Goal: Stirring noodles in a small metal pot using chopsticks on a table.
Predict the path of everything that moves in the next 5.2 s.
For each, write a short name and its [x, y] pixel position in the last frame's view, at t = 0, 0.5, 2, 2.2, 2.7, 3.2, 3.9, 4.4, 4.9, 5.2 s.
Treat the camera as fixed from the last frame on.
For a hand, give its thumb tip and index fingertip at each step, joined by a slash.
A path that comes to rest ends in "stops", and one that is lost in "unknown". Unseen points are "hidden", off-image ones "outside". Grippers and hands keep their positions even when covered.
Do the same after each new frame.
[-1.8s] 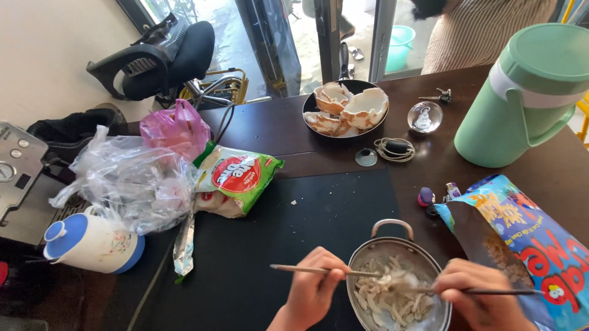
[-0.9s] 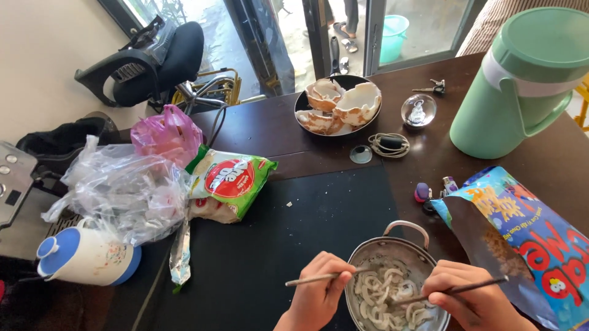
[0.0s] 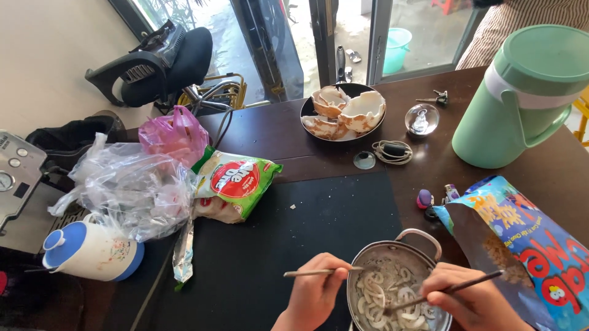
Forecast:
light wooden chopstick: [327, 271] [315, 262] [331, 282] [327, 287] [336, 285] [329, 281] [323, 281] [329, 280] [335, 279] [337, 279]
dark wooden chopstick: [445, 292] [465, 272] [446, 300] [462, 295] [466, 286] [468, 295] [482, 290] [459, 312] [461, 281] [456, 282]
left hand: [343, 269]/[349, 272] [330, 261]/[335, 268] [353, 279]/[355, 279] [348, 285]/[352, 282] [352, 283]/[356, 283] [346, 280]/[350, 281] [339, 280]/[347, 280] [343, 280]/[349, 280] [349, 275]/[353, 275] [353, 276]/[358, 278]
right hand: [435, 292]/[427, 298] [450, 271]/[446, 276] [435, 306]/[425, 307] [450, 300]/[432, 293] [450, 288]/[438, 292] [454, 301]/[438, 294] [464, 290]/[448, 292] [432, 317]/[427, 310] [444, 278]/[439, 286] [440, 282]/[436, 286]

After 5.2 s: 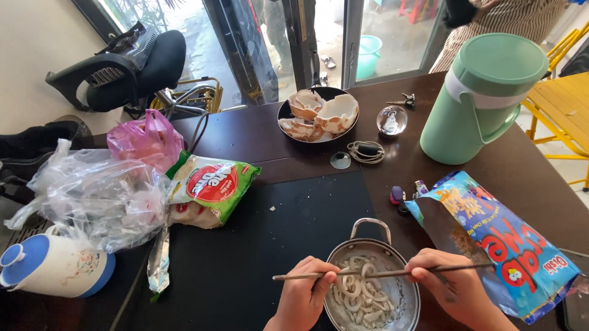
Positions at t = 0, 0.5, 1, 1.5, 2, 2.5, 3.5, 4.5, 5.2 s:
light wooden chopstick: [318, 275] [314, 273] [297, 271] [292, 284] [308, 278] [311, 277] [296, 267] [307, 273] [303, 273]
dark wooden chopstick: [428, 269] [428, 264] [461, 269] [466, 278] [430, 272] [413, 302] [439, 267] [426, 264] [428, 279]
left hand: [333, 270]/[338, 272] [328, 268]/[331, 269] [314, 267]/[323, 266] [310, 277]/[317, 276] [323, 277]/[327, 282] [327, 274]/[328, 279] [311, 265]/[319, 269] [323, 274]/[326, 275] [316, 271]/[322, 274]
right hand: [414, 271]/[410, 275] [416, 262]/[415, 269] [442, 274]/[430, 281] [442, 275]/[436, 276] [411, 274]/[405, 275] [397, 310]/[397, 312] [430, 266]/[421, 276] [411, 266]/[406, 270] [413, 284]/[405, 284]

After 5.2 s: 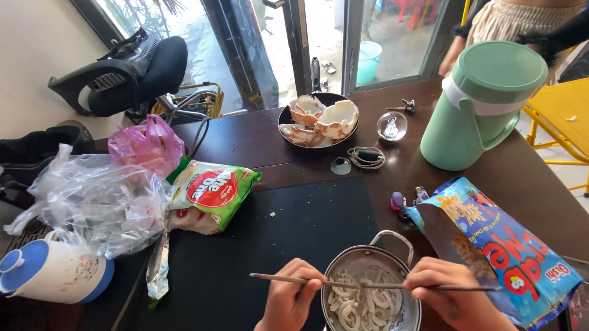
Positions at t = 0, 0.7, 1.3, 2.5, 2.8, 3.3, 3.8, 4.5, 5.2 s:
light wooden chopstick: [304, 280] [301, 278] [307, 277] [315, 280] [296, 275] [288, 273] [296, 275] [308, 276] [288, 275]
dark wooden chopstick: [431, 287] [418, 298] [428, 275] [418, 280] [439, 291] [448, 281] [441, 290] [432, 278] [436, 292]
left hand: [317, 279]/[323, 281] [318, 276]/[324, 278] [317, 276]/[322, 282] [327, 277]/[331, 283] [308, 272]/[320, 274] [301, 269]/[309, 279] [310, 273]/[321, 277] [321, 275]/[324, 282] [302, 272]/[314, 273]
right hand: [415, 292]/[407, 292] [409, 303]/[401, 308] [408, 275]/[404, 278] [408, 280]/[405, 287] [429, 295]/[415, 300] [425, 280]/[420, 282] [426, 295]/[416, 299] [413, 280]/[410, 283] [421, 296]/[413, 290]

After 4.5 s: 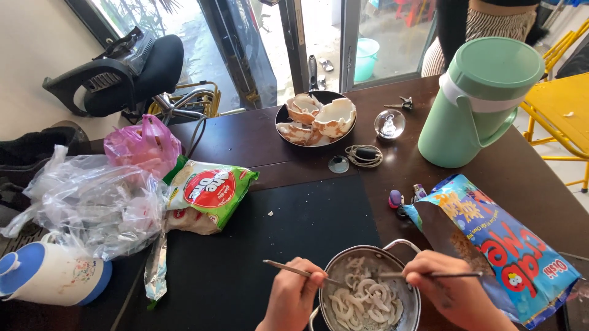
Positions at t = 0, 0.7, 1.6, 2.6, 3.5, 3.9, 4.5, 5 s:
light wooden chopstick: [306, 274] [286, 274] [304, 275] [286, 277] [305, 276] [298, 278] [303, 278] [306, 275]
dark wooden chopstick: [431, 275] [435, 289] [426, 303] [460, 284] [438, 276] [443, 275] [446, 291] [438, 268]
left hand: [320, 273]/[323, 280] [300, 270]/[313, 271] [321, 273]/[328, 276] [305, 272]/[313, 277] [320, 277]/[319, 286] [314, 278]/[325, 279] [316, 276]/[325, 279] [319, 274]/[325, 281]
right hand: [412, 277]/[409, 280] [420, 293]/[412, 287] [407, 310]/[409, 312] [440, 287]/[428, 293] [422, 274]/[425, 286] [429, 273]/[424, 284] [419, 291]/[414, 291] [422, 270]/[418, 278]

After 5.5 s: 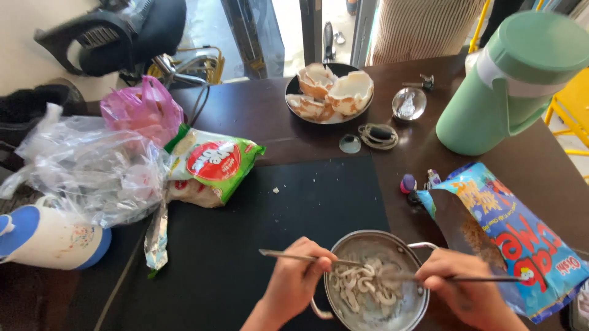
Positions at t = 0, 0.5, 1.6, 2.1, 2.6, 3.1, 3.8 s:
light wooden chopstick: [311, 258] [307, 256] [290, 259] [289, 261] [301, 263] [300, 266] [310, 274]
dark wooden chopstick: [451, 279] [460, 276] [480, 284] [470, 279] [479, 269] [469, 281] [447, 309]
left hand: [326, 259]/[333, 262] [324, 255]/[332, 258] [315, 256]/[325, 258] [309, 261]/[318, 259] [320, 265]/[329, 262] [320, 267]/[326, 265] [335, 269]/[339, 260]
right hand: [431, 282]/[422, 281] [440, 280]/[429, 278] [456, 288]/[440, 291] [456, 283]/[436, 278] [459, 275]/[440, 278] [445, 285]/[434, 280] [429, 318]/[420, 313]

